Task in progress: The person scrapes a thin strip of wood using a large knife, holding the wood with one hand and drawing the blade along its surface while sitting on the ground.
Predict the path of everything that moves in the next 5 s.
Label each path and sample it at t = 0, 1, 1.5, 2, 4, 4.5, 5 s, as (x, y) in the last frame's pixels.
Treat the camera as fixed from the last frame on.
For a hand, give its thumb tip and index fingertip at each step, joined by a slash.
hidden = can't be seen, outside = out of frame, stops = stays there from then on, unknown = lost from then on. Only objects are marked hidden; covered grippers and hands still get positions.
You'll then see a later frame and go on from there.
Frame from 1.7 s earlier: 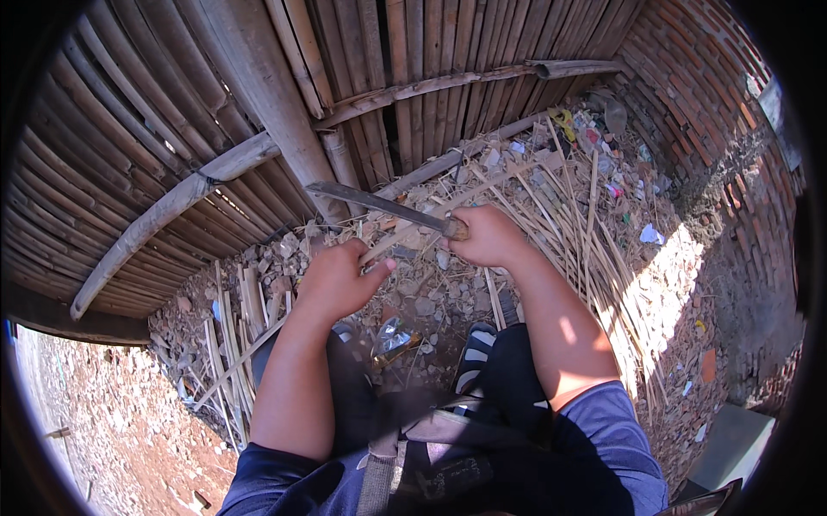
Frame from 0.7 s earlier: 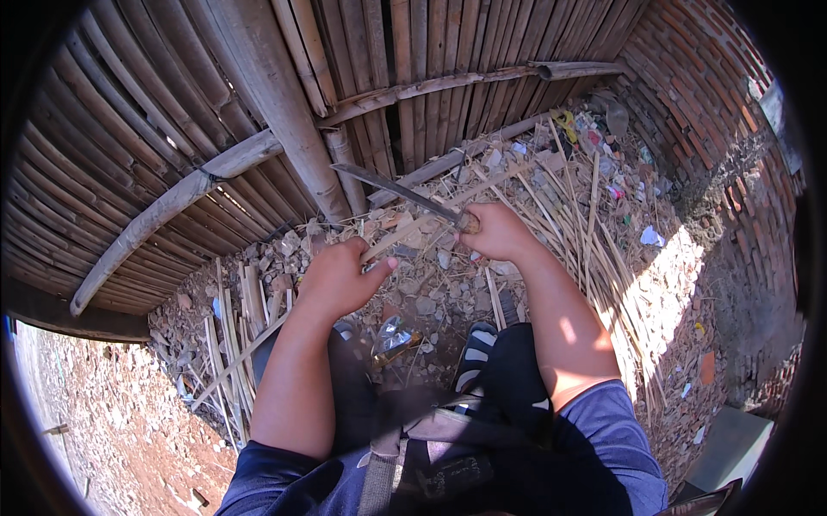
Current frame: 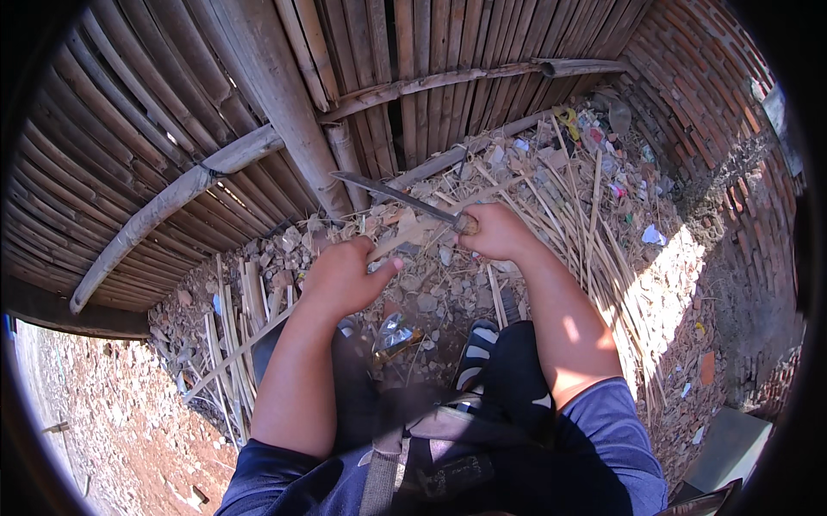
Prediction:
large knife with wooden handle: (407, 200) (393, 207) (386, 202) (406, 178) (390, 205) (389, 208) (389, 213)
left hand: (399, 265)/(367, 259) (381, 249)/(361, 257) (382, 245)/(367, 254) (384, 245)/(370, 252) (390, 252)/(373, 260) stops
right hand: (458, 241)/(463, 221) (449, 246)/(456, 223) (447, 240)/(453, 220) (452, 237)/(454, 220) (443, 246)/(447, 228) stops

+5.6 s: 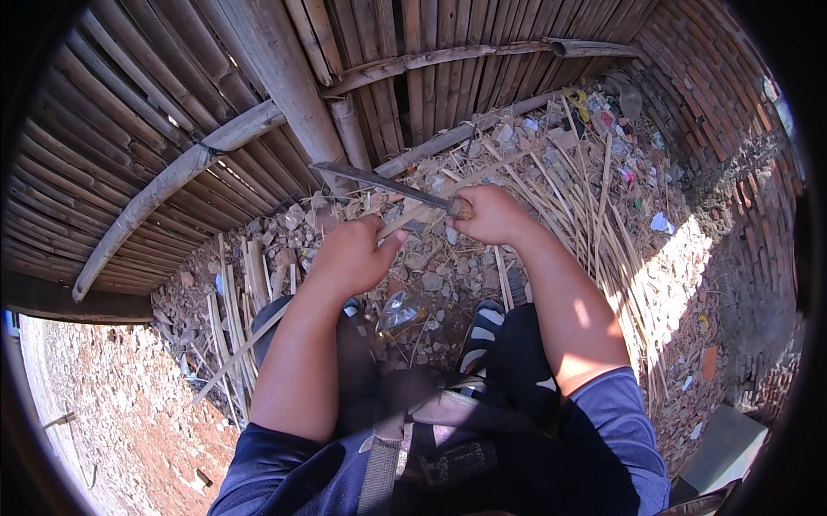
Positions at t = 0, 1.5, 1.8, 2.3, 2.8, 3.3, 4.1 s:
large knife with wooden handle: (395, 187) (399, 178) (396, 183) (399, 186) (393, 193) (391, 204) (388, 215)
long thin bamboo strip: (386, 231) (387, 223) (382, 222) (380, 220) (379, 224) (372, 237) (356, 257)
left hand: (400, 235)/(379, 237) (389, 228)/(371, 235) (385, 225)/(367, 233) (382, 224)/(362, 232) (385, 228)/(364, 234) (391, 237)/(371, 242) (402, 248)/(375, 250)
right hand: (454, 226)/(458, 208) (452, 225)/(459, 200) (452, 225)/(459, 201) (453, 226)/(460, 204) (453, 231)/(454, 206) (449, 237)/(454, 216) (445, 246)/(450, 225)

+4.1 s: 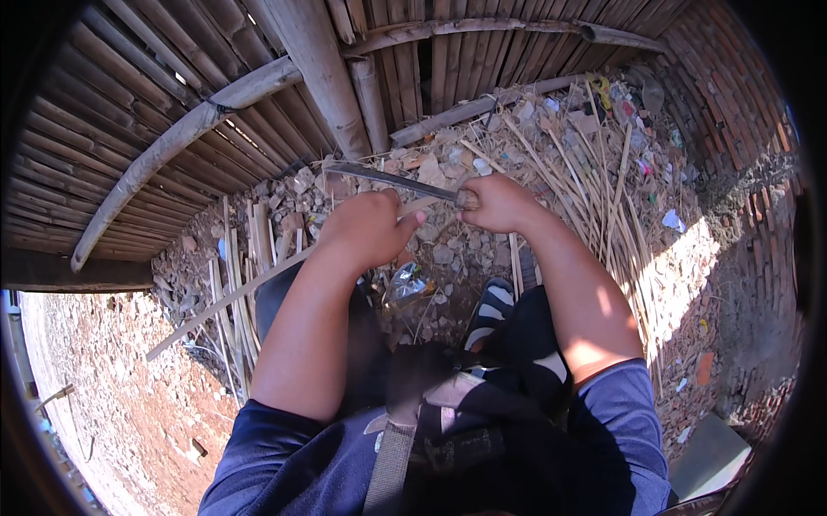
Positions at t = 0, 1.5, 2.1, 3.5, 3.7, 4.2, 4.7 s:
large knife with wooden handle: (403, 182) (402, 188) (403, 190) (416, 160) (404, 165) (417, 143) (411, 139)
long thin bamboo strip: (368, 224) (364, 229) (363, 230) (387, 202) (391, 196) (393, 183) (397, 179)
left hand: (419, 217)/(389, 217) (425, 224)/(389, 216) (425, 225)/(390, 221) (404, 202)/(378, 205) (402, 194)/(379, 203) (400, 183)/(378, 193) (404, 180)/(385, 186)
right hand: (461, 218)/(467, 197) (464, 220)/(461, 202) (458, 224)/(463, 204) (472, 204)/(475, 178) (469, 202)/(473, 175) (479, 190)/(483, 166) (481, 187)/(482, 161)

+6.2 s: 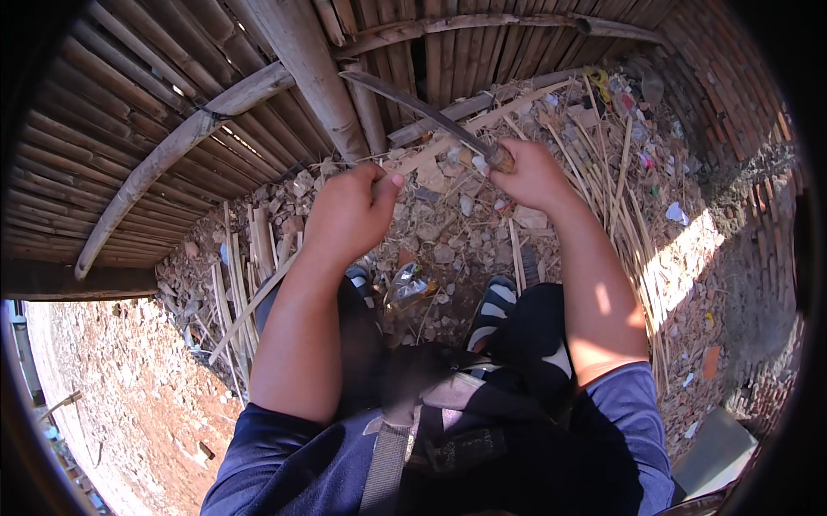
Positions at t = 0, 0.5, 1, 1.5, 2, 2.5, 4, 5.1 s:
large knife with wooden handle: (433, 115) (421, 130) (427, 127) (427, 130) (422, 141) (417, 147) (415, 168) (421, 132)
long thin bamboo strip: (394, 174) (390, 179) (391, 181) (391, 183) (389, 190) (391, 194) (365, 217) (390, 177)
left hand: (398, 180)/(381, 183) (398, 181)/(380, 186) (400, 185)/(379, 187) (404, 187)/(378, 189) (407, 194)/(380, 194) (406, 196)/(381, 196) (418, 213)/(384, 210) (393, 179)/(379, 185)
right hand: (489, 172)/(492, 153) (482, 182)/(485, 167) (484, 180)/(487, 161) (483, 182)/(488, 164) (479, 187)/(482, 167) (474, 190)/(480, 167) (468, 204)/(472, 179) (482, 182)/(491, 159)

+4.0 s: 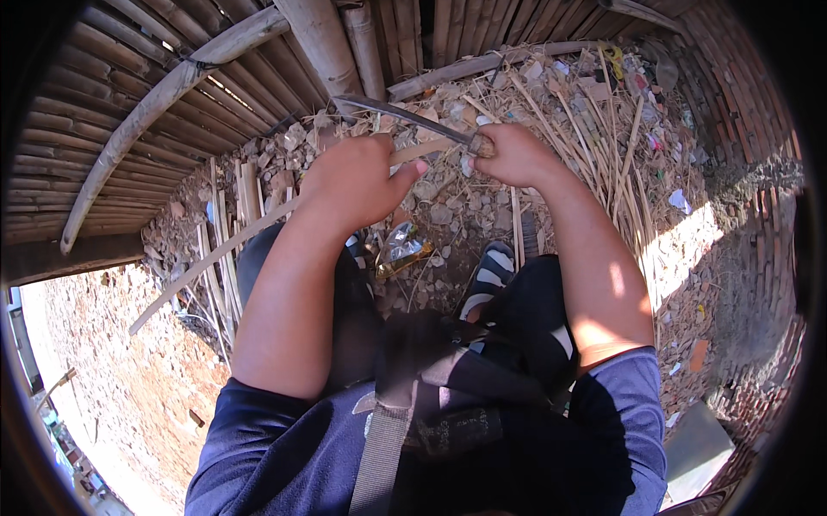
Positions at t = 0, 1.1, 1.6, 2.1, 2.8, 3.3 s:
large knife with wooden handle: (419, 121) (428, 82) (419, 89) (414, 85) (407, 87) (396, 96)
long thin bamboo strip: (362, 170) (392, 127) (396, 127) (395, 125) stops
left hand: (421, 168)/(383, 163) (395, 129)/(379, 135) (402, 128)/(382, 131) stops
right hand: (473, 163)/(479, 138) (492, 140)/(502, 118) (494, 139)/(501, 116) (496, 137)/(501, 113) (494, 140)/(498, 117) (486, 144)/(491, 116)

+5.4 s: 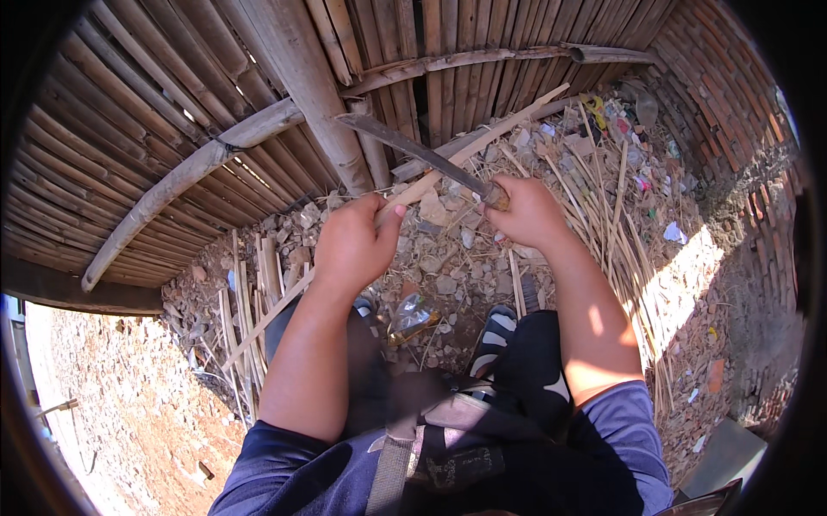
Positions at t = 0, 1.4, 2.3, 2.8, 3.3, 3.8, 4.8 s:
large knife with wooden handle: (428, 156) (428, 159) (425, 173) (423, 182) (418, 189) (420, 190) (410, 172)
long thin bamboo strip: (393, 206) (394, 215) (397, 228) (395, 233) (385, 240) (386, 240) (401, 211)
left hand: (400, 210)/(383, 212) (409, 221)/(386, 217) (419, 234)/(392, 227) (419, 239)/(391, 231) (419, 244)/(387, 238) (419, 244)/(388, 239) (402, 214)/(390, 216)
right hand: (486, 207)/(492, 187) (480, 210)/(484, 188) (476, 217)/(478, 195) (476, 224)/(477, 202) (472, 231)/(475, 208) (471, 230)/(475, 209) (474, 217)/(481, 196)

